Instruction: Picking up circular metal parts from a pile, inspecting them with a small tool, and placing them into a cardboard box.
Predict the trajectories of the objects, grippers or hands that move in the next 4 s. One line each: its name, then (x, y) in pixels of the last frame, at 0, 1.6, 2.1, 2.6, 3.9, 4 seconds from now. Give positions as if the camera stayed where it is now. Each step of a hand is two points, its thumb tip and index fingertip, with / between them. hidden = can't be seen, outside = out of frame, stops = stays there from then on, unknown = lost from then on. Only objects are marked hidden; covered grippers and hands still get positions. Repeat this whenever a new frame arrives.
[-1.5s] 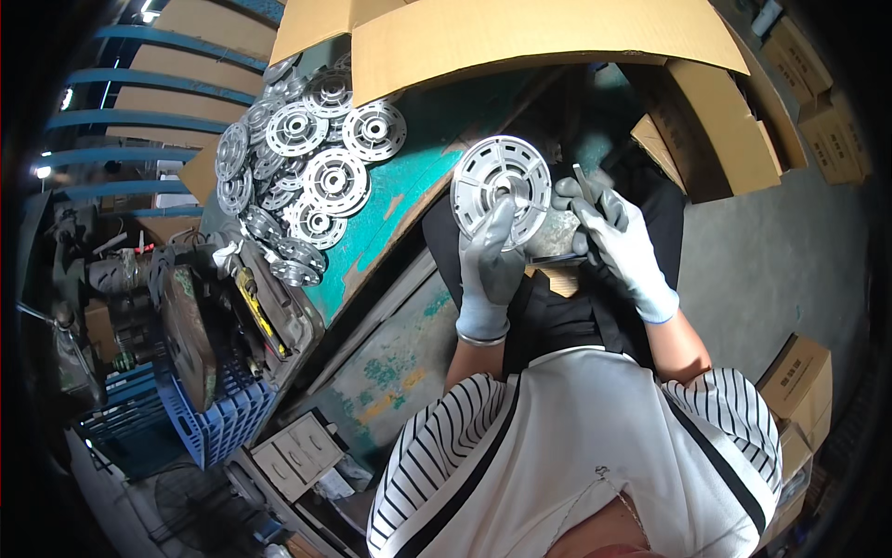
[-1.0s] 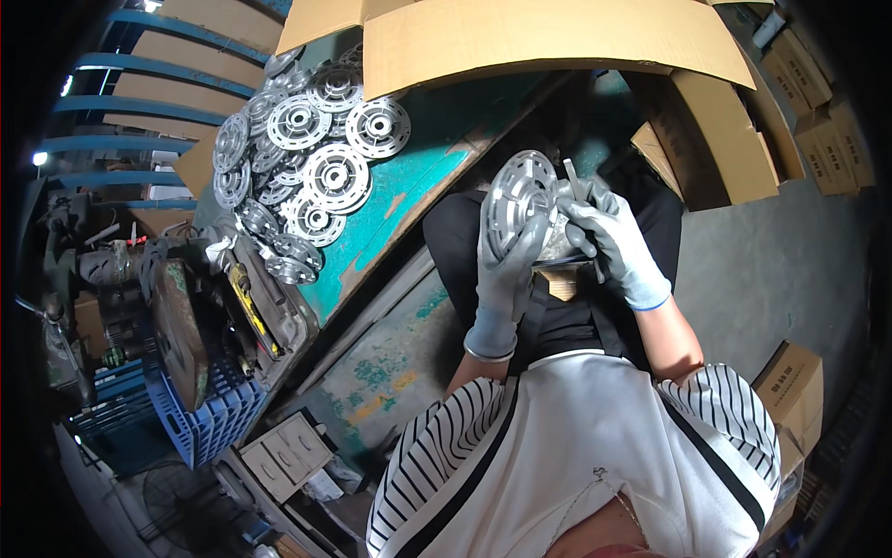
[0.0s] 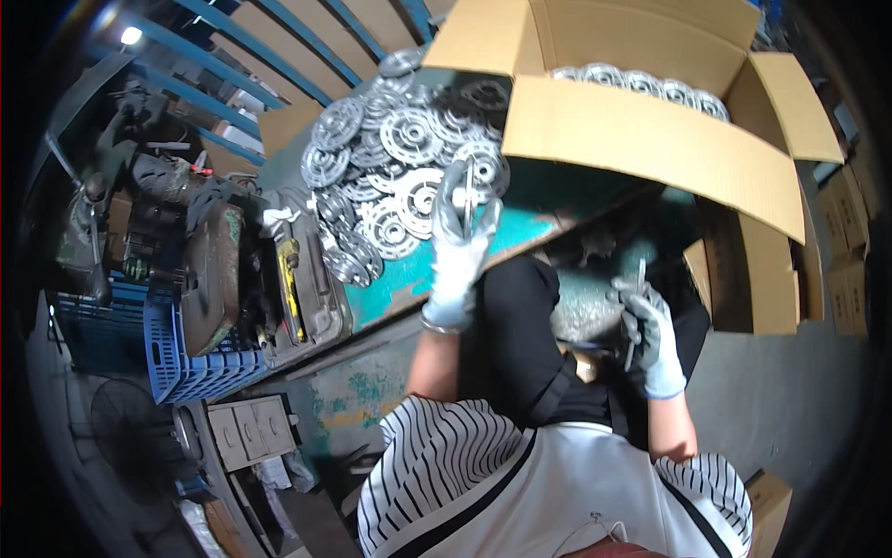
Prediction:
slotted silver metal disc: (468, 195) hidden (411, 107) stops
slotted silver metal disc: hidden (600, 19) hidden hidden (594, 250) (590, 252)
thin metal hand file: (637, 301) hidden (692, 301) (620, 337) (602, 333) (600, 329)
left hand: (490, 203)/(462, 166) (590, 36)/(595, 26) unknown
right hand: (632, 296)/(621, 284) (620, 307)/(615, 297) (709, 295)/(679, 274) (628, 335)/(610, 330) (607, 336)/(603, 313) (607, 334)/(601, 316)

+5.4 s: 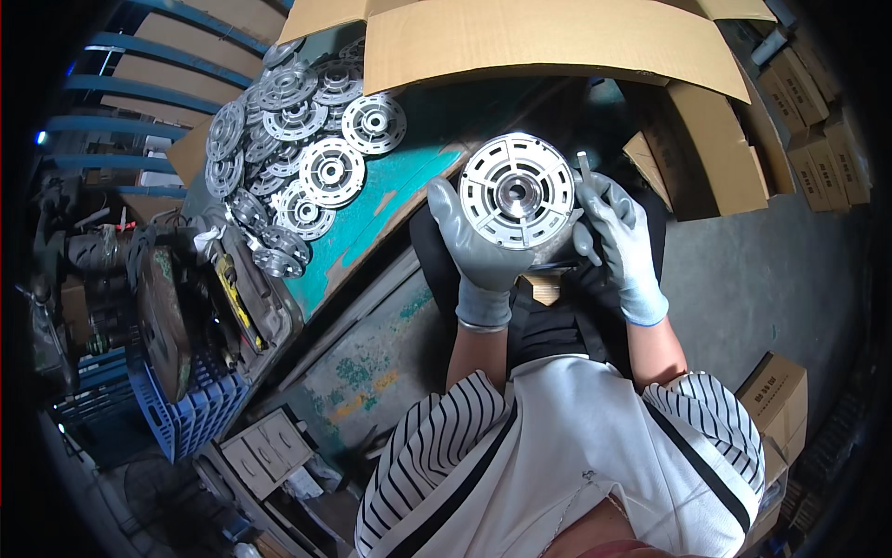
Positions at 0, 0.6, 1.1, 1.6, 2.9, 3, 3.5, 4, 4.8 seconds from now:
slotted silver metal disc: (516, 191) (518, 196) (512, 183) (505, 187) (550, 224) (533, 200) (485, 176) (490, 176) (496, 177)
thin metal hand file: (588, 188) (596, 199) (578, 217) (556, 240) (566, 160) (567, 106) (535, 235) (535, 233) (541, 241)
left hand: (445, 190)/(507, 174) (434, 191)/(516, 164) (460, 189)/(525, 150) (461, 190)/(530, 164) (516, 213)/(555, 191) (495, 189)/(544, 173) (455, 180)/(494, 153) (462, 179)/(498, 156) (507, 203)/(508, 174)
right hand: (586, 193)/(573, 181) (589, 193)/(572, 197) (577, 205)/(556, 214) (559, 248)/(541, 233) (574, 187)/(554, 163) (580, 146)/(564, 122) (535, 251)/(520, 229) (530, 242)/(528, 241) (540, 251)/(537, 231)

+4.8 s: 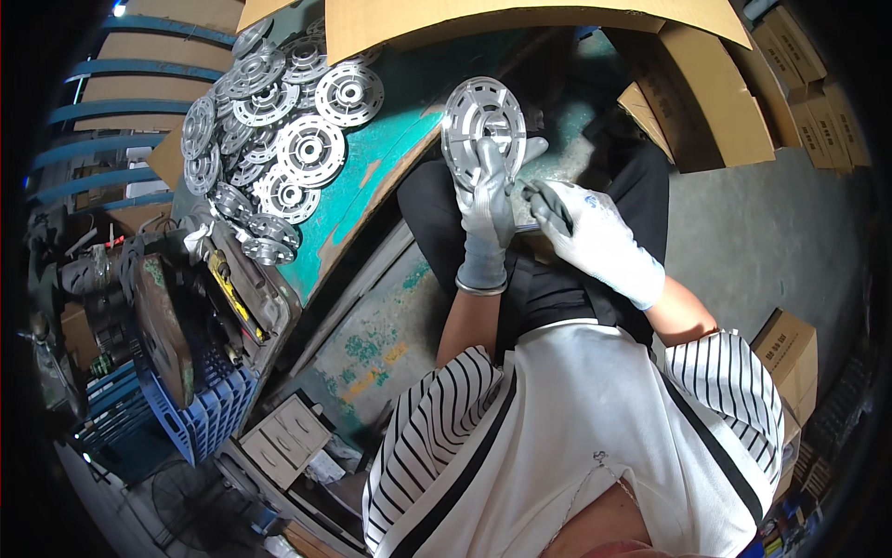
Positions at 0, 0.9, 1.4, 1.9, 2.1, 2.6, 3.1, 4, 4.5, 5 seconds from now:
slotted silver metal disc: (484, 134) (428, 133) (258, 58) hidden hidden hidden hidden hidden hidden hidden
slotted silver metal disc: hidden hidden hidden hidden hidden outside outside (482, 128) (489, 132) (487, 133)
thin metal hand file: (539, 199) (565, 184) (586, 187) hidden hidden hidden hidden (602, 168) (601, 178) (597, 189)
left hand: (499, 160)/(496, 130) (393, 146)/(411, 104) (275, 61)/(237, 43) outside outside (455, 14)/outside outside (407, 142)/(473, 105) (544, 148)/(484, 120) (535, 148)/(487, 119)
right hand: (539, 210)/(534, 189) (559, 189)/(547, 171) (571, 184)/(561, 174) (578, 166)/(571, 155) (582, 169)/(575, 160) (589, 192)/(592, 174) (600, 154)/(591, 148) (600, 161)/(574, 158) (601, 173)/(576, 169) (590, 183)/(571, 175)

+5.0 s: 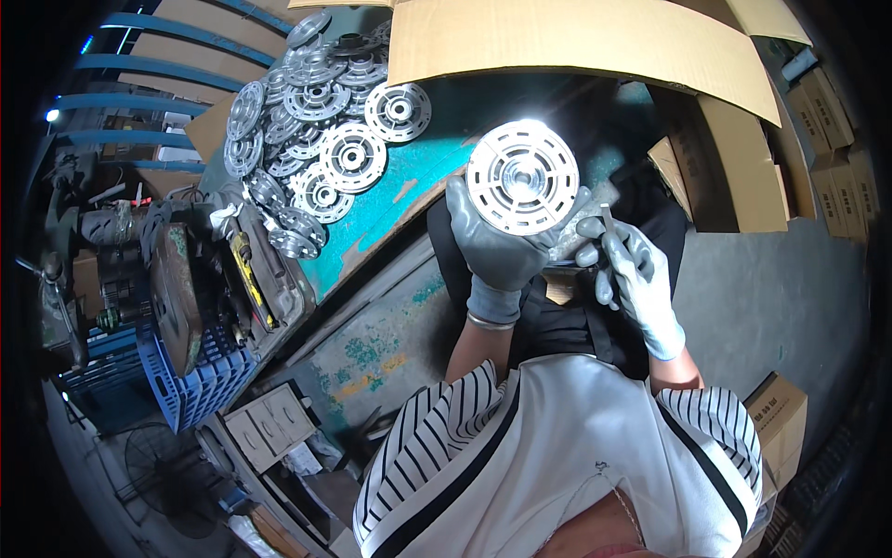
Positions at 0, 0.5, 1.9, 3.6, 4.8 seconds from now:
slotted silver metal disc: (523, 177) (522, 190) (531, 178) (542, 187) (522, 188)
thin metal hand file: (613, 243) (594, 251) (568, 250) (614, 207) (567, 245)
left hand: (564, 198)/(525, 165) (432, 197)/(509, 159) (545, 210)/(528, 178) (539, 236)/(524, 199) (547, 217)/(516, 177)
right hand: (608, 237)/(592, 226) (590, 251)/(573, 240) (566, 265)/(560, 248) (598, 204)/(590, 196) (563, 257)/(561, 243)

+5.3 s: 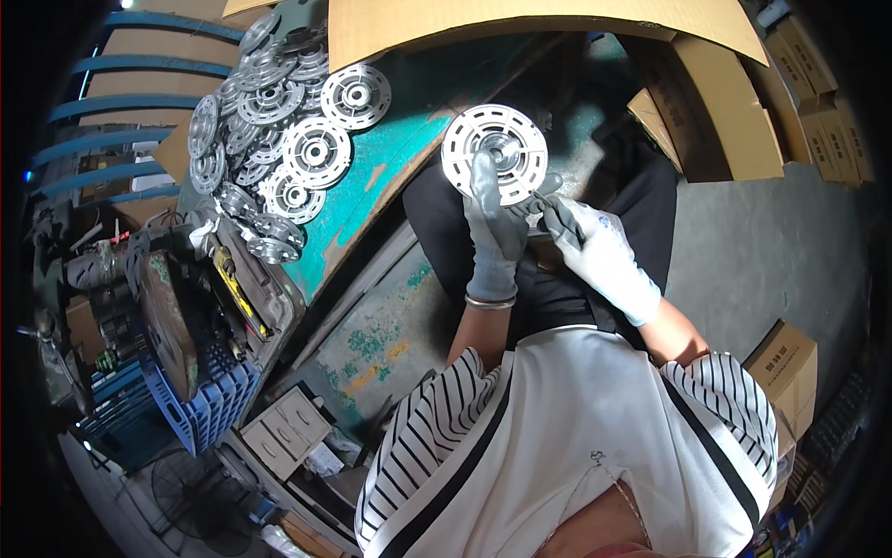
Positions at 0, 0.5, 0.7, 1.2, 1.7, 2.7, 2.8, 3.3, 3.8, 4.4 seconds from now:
slotted silver metal disc: (495, 155) (495, 142) (481, 144) (484, 153) (485, 155) (242, 81) (257, 65) hidden hidden hidden
thin metal hand file: (552, 213) (580, 198) (569, 200) (568, 212) (558, 211) (589, 196) (596, 191) hidden hidden hidden
left hand: (506, 188)/(492, 160) (503, 172)/(472, 134) (497, 183)/(475, 155) (491, 204)/(480, 182) (507, 197)/(490, 173) (278, 89)/(244, 61) (265, 81)/(234, 50) outside outside outside
right hand: (550, 222)/(546, 199) (570, 201)/(559, 188) (560, 209)/(553, 186) (560, 228)/(554, 197) (547, 227)/(541, 191) (576, 197)/(565, 177) (583, 192)/(574, 174) (580, 189)/(574, 169) (590, 199)/(590, 188) (609, 192)/(607, 179)

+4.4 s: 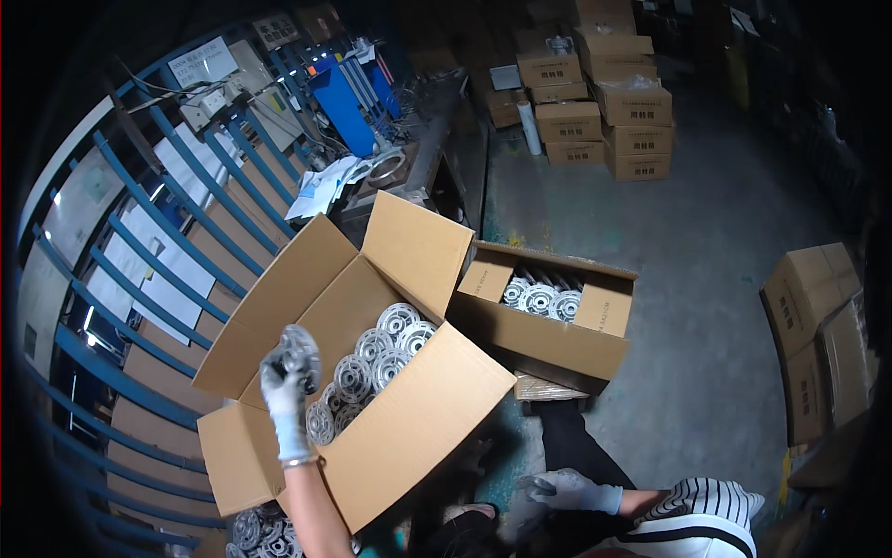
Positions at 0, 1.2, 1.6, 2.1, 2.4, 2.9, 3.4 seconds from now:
slotted silver metal disc: (298, 360) (407, 547) (409, 550) (409, 551) (412, 548) (423, 543) (423, 546)
thin metal hand file: hidden (515, 529) (504, 540) outside (479, 557) stops
left hand: (297, 360)/(285, 350) outside/(380, 531) outside/(382, 536) outside/(388, 537) outside/(390, 536) outside/(399, 531) outside/(401, 532)
right hand: (529, 497)/(525, 486) (503, 532)/(491, 525) (499, 541)/(489, 541) outside outside/(472, 553) stops

